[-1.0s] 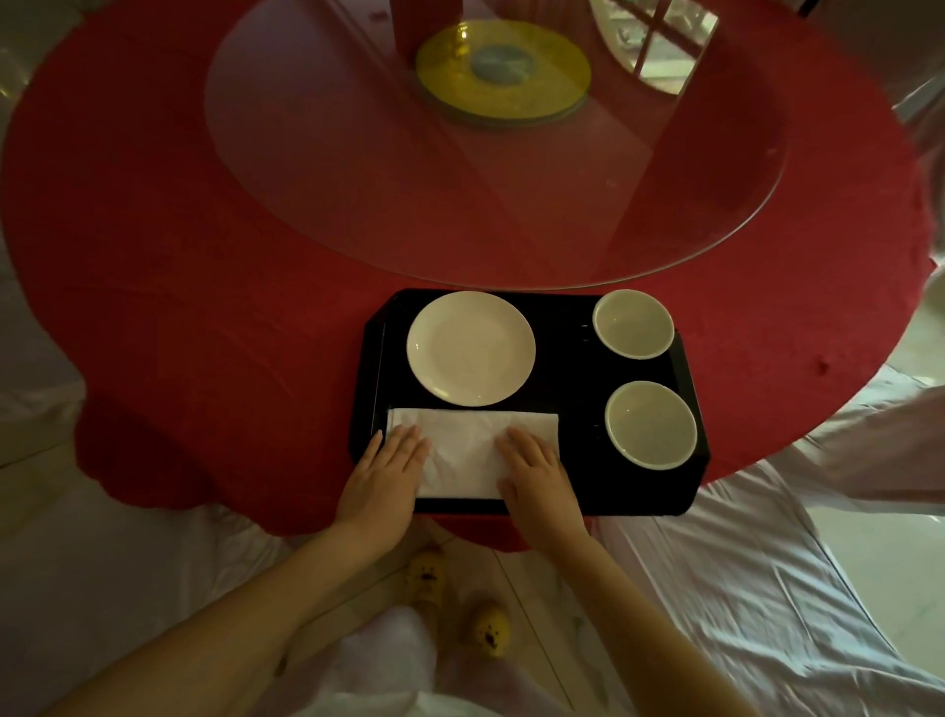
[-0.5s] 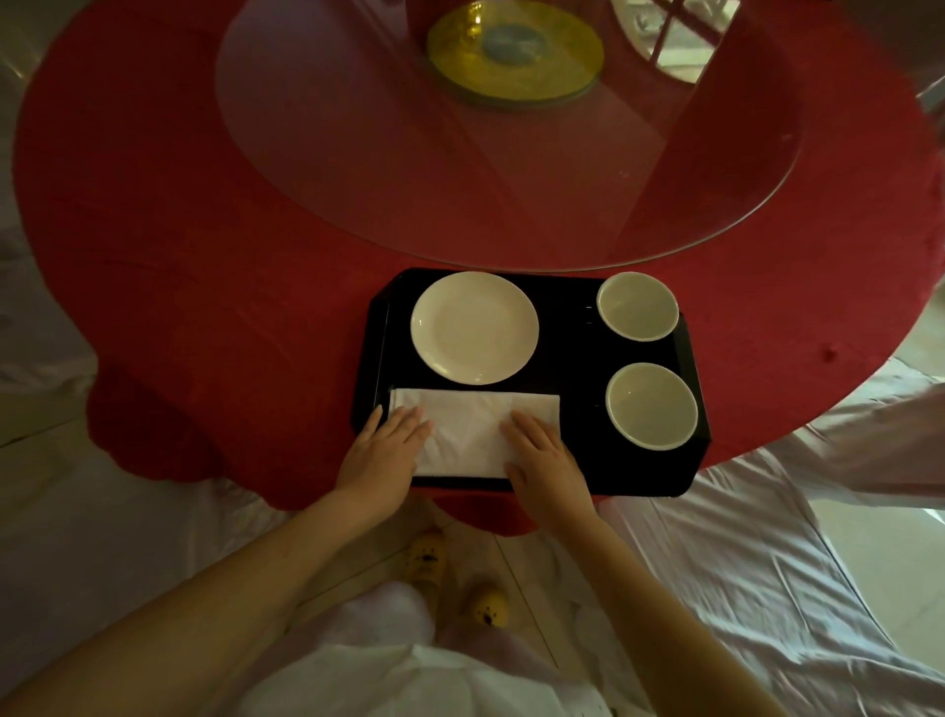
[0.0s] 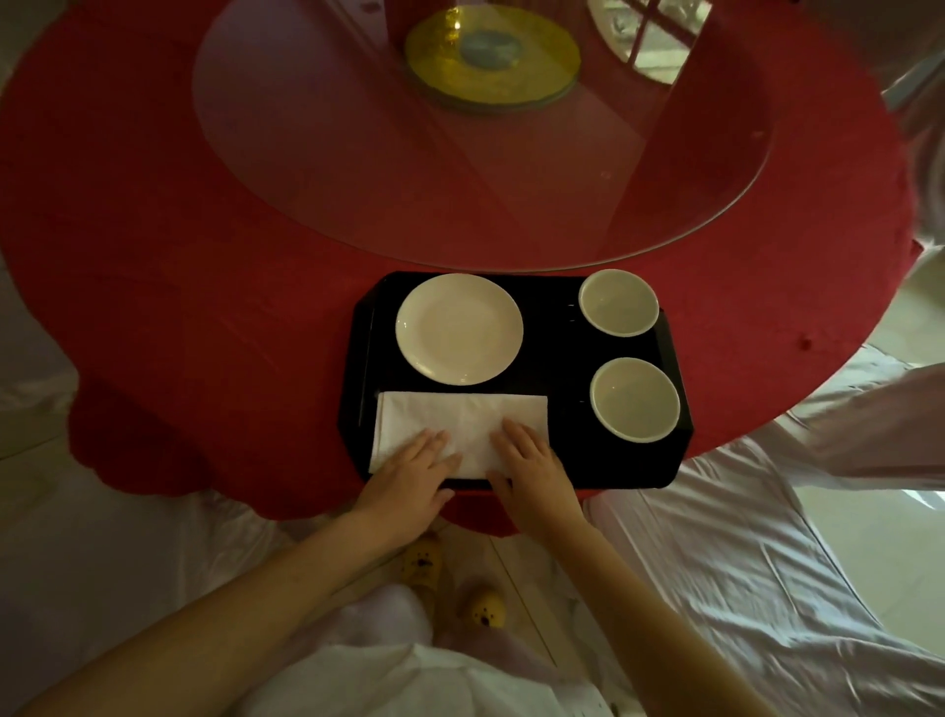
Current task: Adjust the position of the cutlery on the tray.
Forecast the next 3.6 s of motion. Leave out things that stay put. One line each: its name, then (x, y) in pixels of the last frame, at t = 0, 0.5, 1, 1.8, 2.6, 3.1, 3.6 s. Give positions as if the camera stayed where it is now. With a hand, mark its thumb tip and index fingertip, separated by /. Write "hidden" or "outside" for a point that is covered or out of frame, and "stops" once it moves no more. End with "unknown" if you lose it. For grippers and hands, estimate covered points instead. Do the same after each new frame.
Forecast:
larger white bowl: (635, 399) (635, 399) (640, 413) (642, 424) stops
left hand: (454, 480)/(460, 444) (566, 416)/(571, 371) (582, 424)/(593, 392) (549, 347)/(543, 315) (573, 318)/(584, 290) (566, 322)/(562, 291) (586, 417)/(583, 411)
right hand: (490, 467)/(496, 426) (688, 403)/(684, 390) (683, 433)/(669, 429) (703, 363)/(696, 353) (667, 318)/(649, 325) (673, 328)/(657, 321) (685, 397)/(669, 396)

